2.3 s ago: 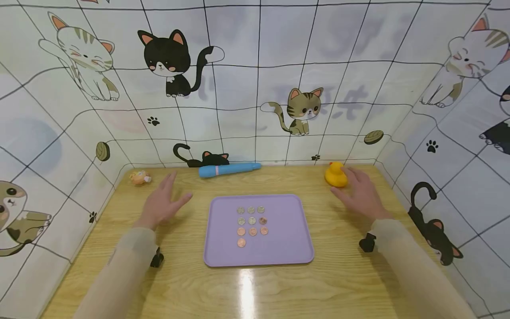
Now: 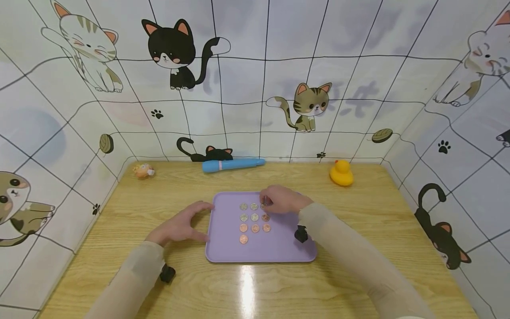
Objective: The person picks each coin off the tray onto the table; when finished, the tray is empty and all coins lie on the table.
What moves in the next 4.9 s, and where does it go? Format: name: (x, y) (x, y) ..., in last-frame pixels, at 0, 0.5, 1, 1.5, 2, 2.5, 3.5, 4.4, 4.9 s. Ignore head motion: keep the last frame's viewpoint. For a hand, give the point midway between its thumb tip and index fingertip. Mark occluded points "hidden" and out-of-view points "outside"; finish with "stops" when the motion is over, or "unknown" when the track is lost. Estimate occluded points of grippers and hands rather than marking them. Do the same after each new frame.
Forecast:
silver coin: (265, 206) (264, 206) (264, 206) (264, 206) (264, 206) (266, 206) (286, 204) (319, 200) (316, 203)
right hand: (266, 207) (268, 208) (268, 207) (268, 208) (267, 206) (270, 205) (291, 203) (322, 200) (320, 202)

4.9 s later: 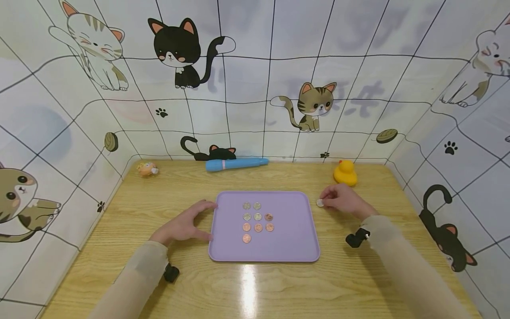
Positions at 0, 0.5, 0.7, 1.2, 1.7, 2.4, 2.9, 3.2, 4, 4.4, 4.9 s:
right hand: (324, 202) (323, 201) (323, 201) (323, 201) (315, 196) (275, 201) (266, 205) (264, 205) (260, 206) stops

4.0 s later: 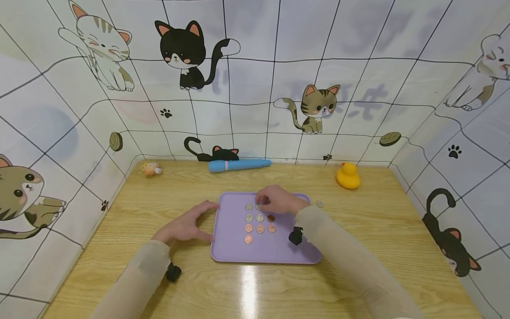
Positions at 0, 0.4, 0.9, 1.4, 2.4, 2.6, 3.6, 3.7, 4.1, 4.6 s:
silver coin: (260, 207) (259, 207) (260, 207) (260, 207) (260, 207) (261, 206) (264, 207) (266, 207) (280, 205) (306, 200)
right hand: (262, 207) (262, 208) (262, 208) (263, 209) (263, 209) (262, 208) (267, 206) (268, 206) (281, 205) (309, 199)

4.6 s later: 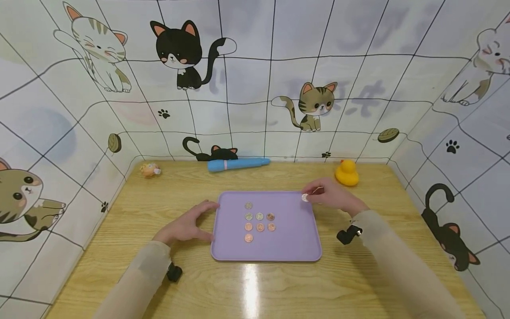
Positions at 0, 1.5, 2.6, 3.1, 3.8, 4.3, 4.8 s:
silver coin: (305, 198) (329, 202) (328, 202) (328, 202) hidden hidden (328, 202)
right hand: (308, 197) (333, 200) (333, 201) (331, 202) (316, 193) (283, 200) (261, 205)

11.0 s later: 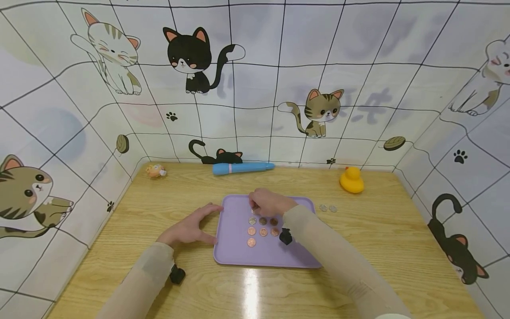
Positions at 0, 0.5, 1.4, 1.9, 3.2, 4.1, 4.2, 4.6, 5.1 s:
silver coin: (253, 212) (253, 210) (254, 210) (255, 210) (301, 207) (343, 208) stops
right hand: (256, 210) (256, 211) (257, 211) (257, 209) (304, 206) (346, 207) stops

